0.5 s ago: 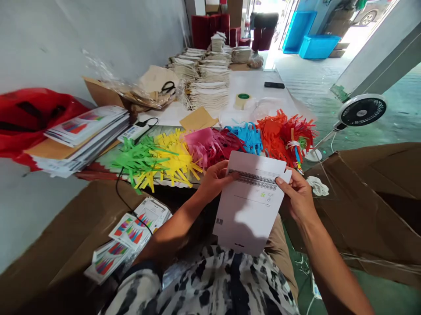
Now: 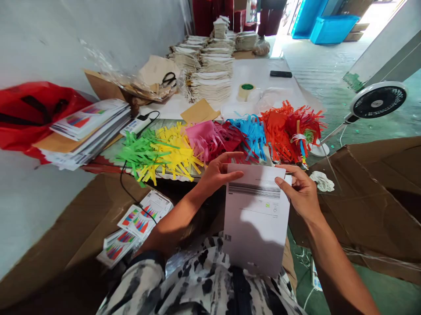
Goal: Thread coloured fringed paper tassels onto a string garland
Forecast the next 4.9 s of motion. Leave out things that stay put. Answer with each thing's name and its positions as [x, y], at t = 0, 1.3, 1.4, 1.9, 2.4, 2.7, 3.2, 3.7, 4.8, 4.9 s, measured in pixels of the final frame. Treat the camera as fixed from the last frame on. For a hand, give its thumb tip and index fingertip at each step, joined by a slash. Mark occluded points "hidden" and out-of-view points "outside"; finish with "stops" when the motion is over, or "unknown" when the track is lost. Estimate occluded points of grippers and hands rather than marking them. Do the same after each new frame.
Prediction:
white printed tassel packaging sleeve: [255, 217] [258, 201] [257, 197] [263, 199] [278, 213] [279, 222] [263, 228] [264, 225] [258, 230] [254, 229]
left hand: [245, 173]/[245, 158] [258, 158]/[256, 151] [256, 158]/[255, 146] [259, 170]/[259, 152] [271, 241]/[264, 246] [274, 253]/[274, 254] [259, 215]/[263, 204] [258, 211]/[260, 201] [261, 221]/[263, 225] [260, 220]/[262, 224]
right hand: [275, 180]/[275, 169] [280, 166]/[280, 157] [281, 168]/[283, 154] [284, 178]/[293, 154] [300, 220]/[301, 220] [302, 239]/[303, 240] [286, 222]/[285, 211] [286, 220]/[285, 212] [275, 224]/[268, 223] [277, 225]/[270, 224]

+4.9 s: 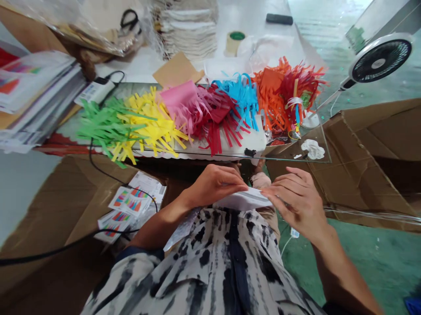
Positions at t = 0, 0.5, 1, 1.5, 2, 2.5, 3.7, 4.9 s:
white printed tassel packaging sleeve: [243, 199] [255, 189] [248, 161] [240, 129] [233, 116] [248, 144] [265, 167] [246, 163]
left hand: [249, 191]/[251, 194] [224, 159]/[232, 163] [187, 124]/[243, 123] [222, 118]/[219, 114] [215, 126]/[215, 123] [228, 135]/[226, 130] [267, 152]/[267, 151] [249, 137]/[250, 132]
right hand: [266, 194]/[260, 193] [300, 190]/[297, 190] unknown

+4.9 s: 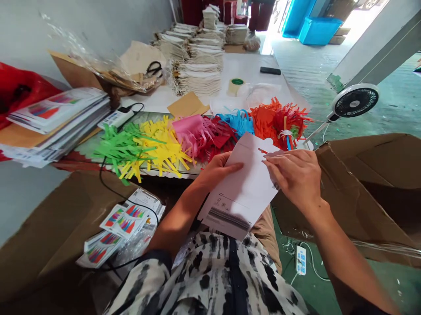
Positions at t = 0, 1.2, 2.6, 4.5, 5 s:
white printed tassel packaging sleeve: [243, 186] [246, 193] [238, 178] [257, 190] [258, 190]
left hand: [246, 164]/[247, 159] [250, 173]/[245, 149] [216, 155]/[219, 156] unknown
right hand: [268, 163]/[266, 163] [246, 165]/[250, 167] [247, 194]/[241, 187] [293, 188]/[289, 190] [291, 186]/[295, 191]

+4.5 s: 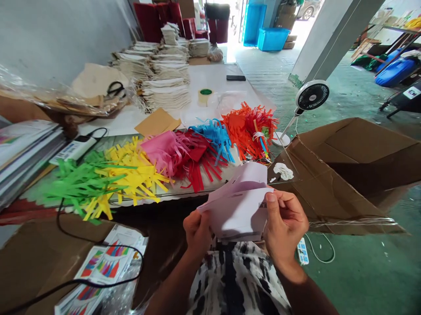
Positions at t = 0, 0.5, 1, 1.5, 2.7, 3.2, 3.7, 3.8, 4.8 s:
white printed tassel packaging sleeve: [237, 203] [238, 201] [238, 207] [238, 214] [228, 233] [229, 245] [229, 250] stops
right hand: [269, 194]/[267, 196] [267, 192]/[272, 196] [264, 193]/[270, 198] [266, 192]/[270, 196] [251, 205]/[246, 188] [253, 203]/[245, 204] [248, 215]/[247, 206] [252, 216]/[250, 211] [245, 221]/[232, 196]

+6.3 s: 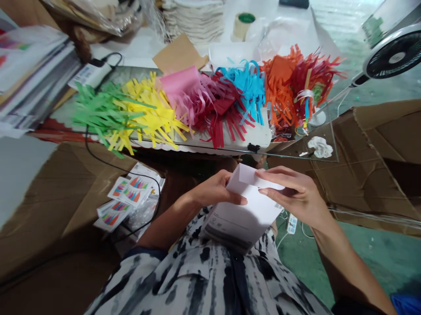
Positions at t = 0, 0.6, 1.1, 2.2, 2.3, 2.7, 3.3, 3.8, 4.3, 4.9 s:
white printed tassel packaging sleeve: [241, 209] [243, 210] [242, 208] [241, 205] [241, 205] [242, 202] [234, 172] [233, 116] [231, 122] [229, 136]
left hand: [249, 205]/[248, 196] [249, 207]/[248, 199] [249, 204]/[247, 196] [249, 192]/[247, 195] [250, 191]/[250, 192] [249, 165]/[245, 172] [230, 121]/[230, 131] [228, 56]/[228, 65] [256, 89]/[252, 87] [252, 108]/[252, 103]
right hand: [263, 192]/[258, 174] [266, 188]/[260, 174] [262, 187]/[258, 173] [265, 184]/[259, 171] [264, 184]/[257, 172] [264, 178]/[261, 161] [257, 132]/[255, 135] [257, 58]/[259, 67] [261, 92]/[259, 94] [258, 104]/[257, 104]

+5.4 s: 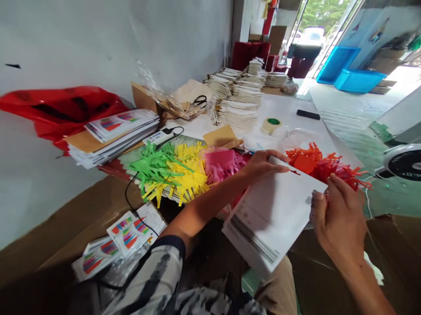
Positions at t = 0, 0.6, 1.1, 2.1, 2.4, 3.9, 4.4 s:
white printed tassel packaging sleeve: [272, 214] [265, 213] [269, 226] stops
tan sticker backing sheet: [222, 137] [231, 139] [235, 112] [311, 200] [326, 198] [310, 203] [307, 203]
left hand: [292, 171]/[285, 163] [232, 135]/[232, 132] [224, 106]/[220, 108] [288, 181]/[285, 170] [283, 163]/[277, 159] [303, 185]/[297, 175] [298, 188]/[282, 167]
right hand: [316, 194]/[321, 175] [270, 204]/[271, 190] [291, 194]/[293, 176] [357, 203]/[360, 202] [373, 216]/[377, 216] [384, 232]/[410, 215] [365, 233]/[392, 211]

